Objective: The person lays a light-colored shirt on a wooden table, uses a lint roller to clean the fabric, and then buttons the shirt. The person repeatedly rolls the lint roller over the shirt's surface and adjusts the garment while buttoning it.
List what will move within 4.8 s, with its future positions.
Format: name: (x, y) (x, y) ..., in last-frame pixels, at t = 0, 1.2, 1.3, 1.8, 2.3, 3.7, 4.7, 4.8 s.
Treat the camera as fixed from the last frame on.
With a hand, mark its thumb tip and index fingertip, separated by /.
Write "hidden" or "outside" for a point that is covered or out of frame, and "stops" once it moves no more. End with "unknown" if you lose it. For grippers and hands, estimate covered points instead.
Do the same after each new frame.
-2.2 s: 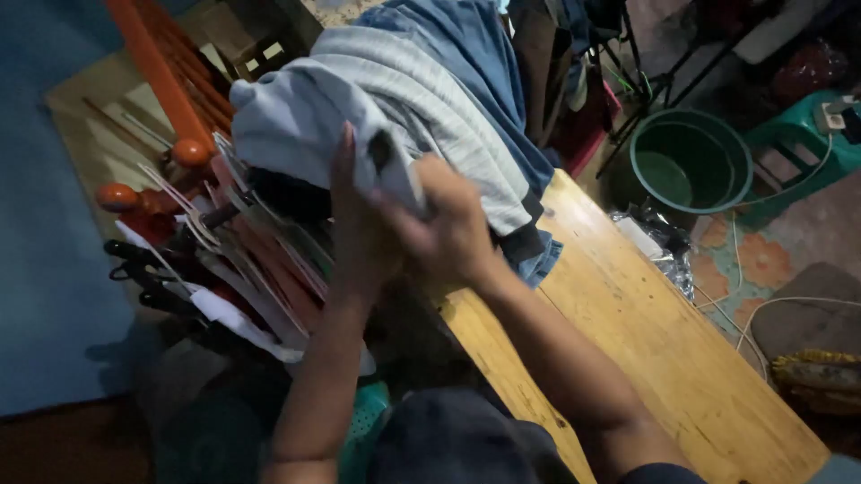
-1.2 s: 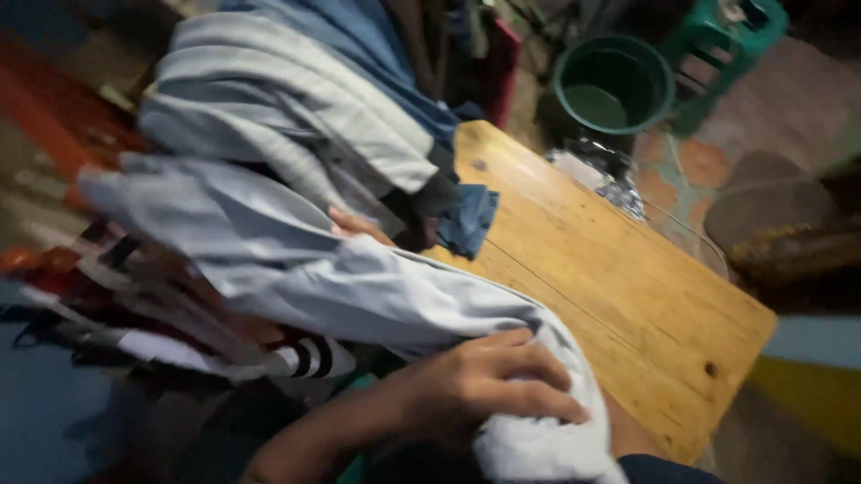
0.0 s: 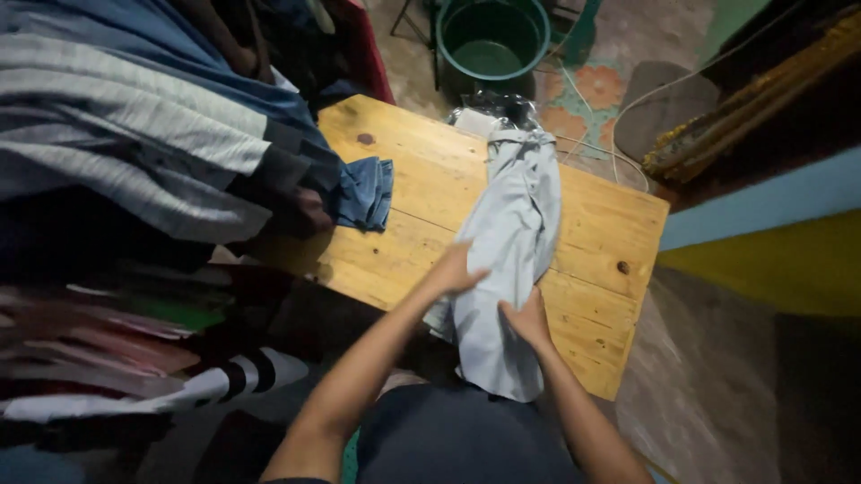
left hand: (491, 269)/(478, 239) (441, 298)/(437, 282) (440, 300)/(437, 283) (440, 299)/(438, 281) (567, 311)/(548, 277) (650, 107)/(620, 96) outside outside
right hand: (500, 302)/(527, 284) (444, 298)/(446, 278) (441, 294)/(441, 276) (442, 298)/(443, 281) (566, 306)/(564, 284) (651, 97)/(637, 91) outside outside

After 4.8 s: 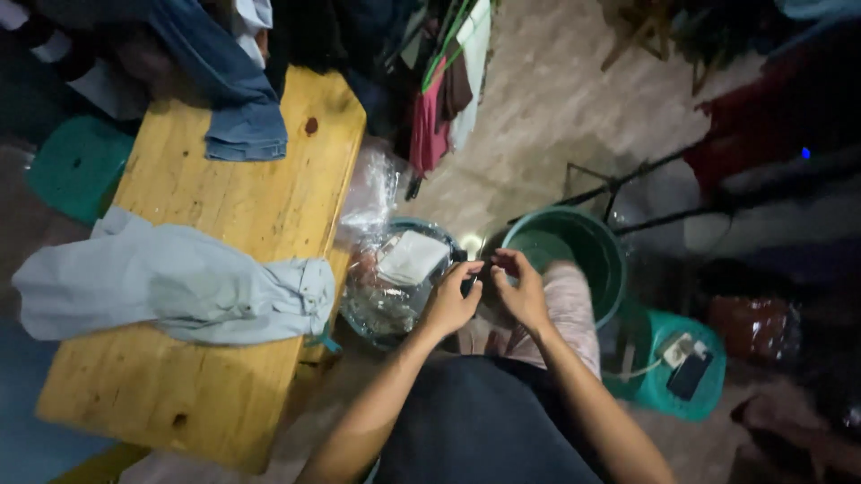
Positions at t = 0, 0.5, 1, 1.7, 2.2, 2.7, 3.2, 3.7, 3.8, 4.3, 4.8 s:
blue-handled lint roller: hidden hidden outside outside outside (319, 19) (198, 338) (149, 377) (137, 382) (54, 328) (46, 295)
yellow sponge: hidden hidden outside outside outside (315, 9) (180, 343) (130, 384) (120, 390) (43, 323) outside
left hand: (480, 282)/(483, 265) (506, 110)/(504, 82) outside outside outside (346, 57)/(302, 34) (219, 335)/(175, 342) (167, 367)/(140, 379) (157, 373)/(135, 385) (97, 310)/(86, 312) (44, 264)/(52, 250)
right hand: (495, 269)/(496, 251) (523, 104)/(523, 87) outside outside outside (388, 85)/(373, 54) (254, 320)/(241, 308) (202, 356)/(190, 340) (192, 360)/(181, 345) (127, 321)/(131, 302) (134, 300)/(142, 283)

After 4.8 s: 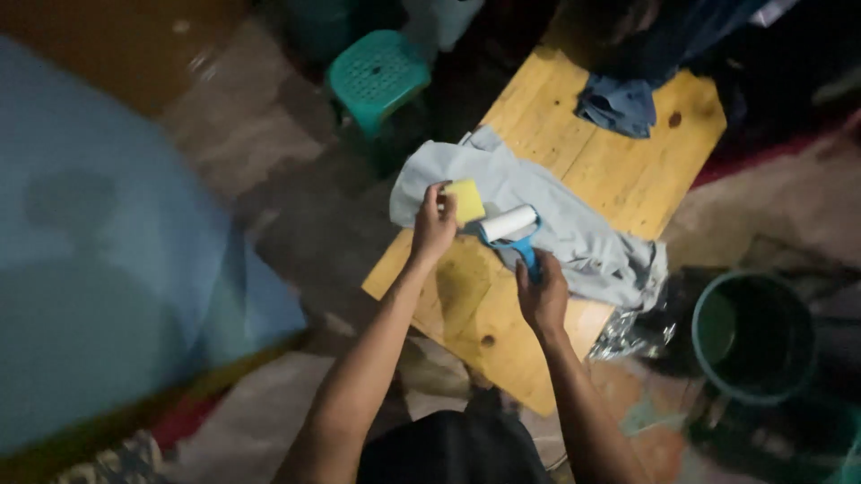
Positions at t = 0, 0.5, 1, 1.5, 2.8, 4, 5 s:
blue-handled lint roller: (517, 238) (542, 280) (539, 267) (518, 263) (604, 212) (509, 304) (503, 298)
yellow sponge: (464, 202) (469, 280) hidden hidden (629, 151) (701, 120) (701, 120)
left hand: (451, 196)/(448, 183) (477, 272)/(493, 273) (461, 304)/(483, 286) (431, 278)/(466, 284) (604, 157)/(630, 159) (585, 188)/(597, 188) (516, 179)/(520, 178)
right hand: (519, 262)/(531, 248) (532, 302)/(545, 302) (518, 283)/(531, 291) (490, 269)/(496, 283) (569, 210)/(571, 227) (488, 291)/(486, 309) (496, 232)/(493, 241)

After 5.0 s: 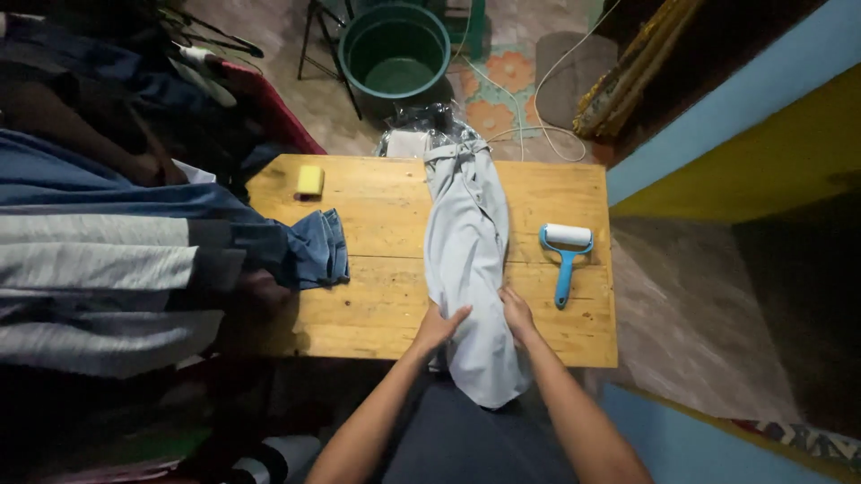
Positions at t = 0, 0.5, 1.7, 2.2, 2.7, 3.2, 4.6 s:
light gray button-up shirt: (471, 262) (460, 267) (447, 313) (436, 317) (446, 276) (452, 279) (458, 279)
left hand: (477, 300)/(449, 296) (414, 288)/(401, 279) (416, 275)/(402, 259) (412, 286)/(415, 280) (382, 236)/(382, 215) (438, 233)/(438, 222) (454, 223)/(448, 212)
right hand: (497, 287)/(496, 284) (503, 285)/(507, 292) (496, 291)/(502, 284) (480, 316)/(479, 312) (530, 253)/(545, 241) (467, 249)/(471, 239) (453, 228)/(456, 226)

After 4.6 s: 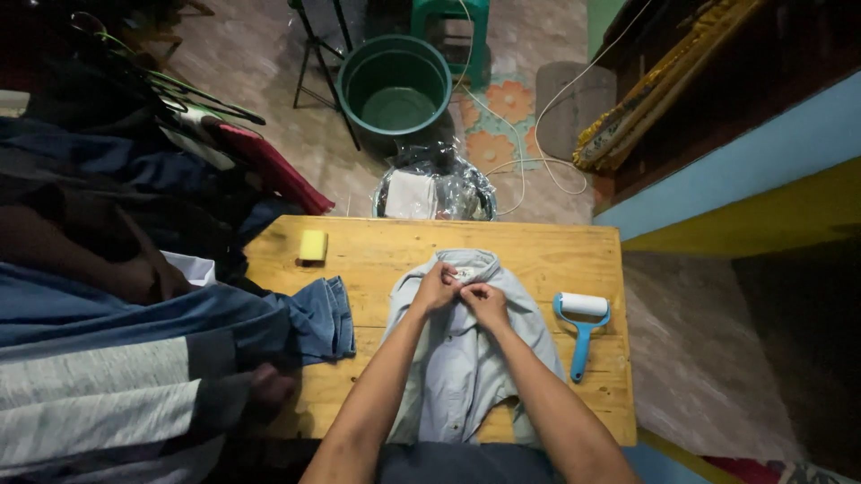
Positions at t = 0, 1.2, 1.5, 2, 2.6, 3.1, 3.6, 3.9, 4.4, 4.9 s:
left hand: (461, 285)/(455, 273) (451, 324)/(447, 316) (456, 329)/(450, 323) (453, 334)/(449, 326) (456, 337)/(450, 322) (451, 334)/(452, 325) (449, 364)/(445, 357) (455, 367)/(450, 360) (446, 354)/(441, 354) (455, 352)/(450, 351)
right hand: (461, 292)/(464, 288) (468, 301)/(467, 295) (459, 337)/(461, 330) (454, 337)/(457, 334) (458, 339)/(458, 337) (455, 338)/(456, 330) (457, 344)/(455, 330) (456, 348)/(453, 336) (453, 359)/(457, 362) (456, 363)/(463, 364)

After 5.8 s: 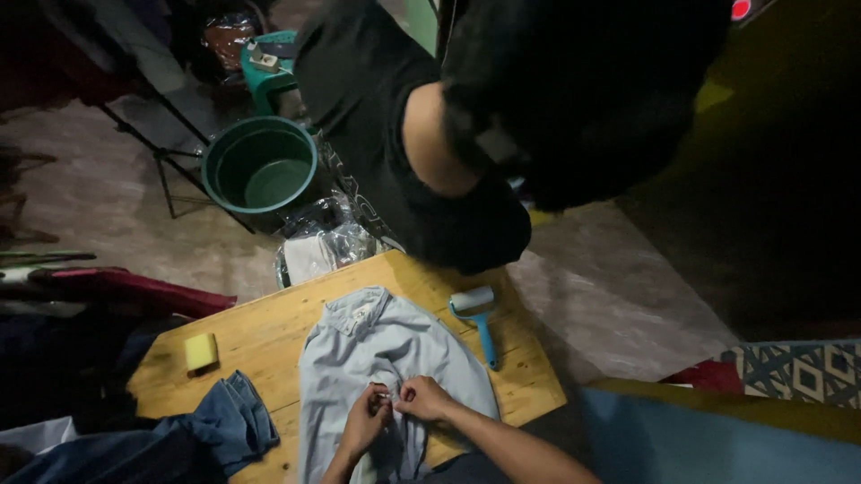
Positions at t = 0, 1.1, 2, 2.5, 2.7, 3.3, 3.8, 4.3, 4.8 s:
left hand: (386, 407)/(389, 392) (376, 405)/(368, 404) (355, 404)/(350, 397) (358, 383)/(352, 371) (362, 391)/(349, 375) (360, 395)/(340, 373) (353, 392)/(344, 376) (375, 435)/(360, 428) (363, 425)/(360, 423)
right hand: (395, 406)/(403, 404) (381, 396)/(388, 392) (360, 409)/(368, 403) (356, 390)/(363, 377) (352, 396)/(355, 390) (360, 394)/(365, 387) (372, 407)/(375, 386) (370, 411)/(372, 403) (372, 430)/(372, 420)

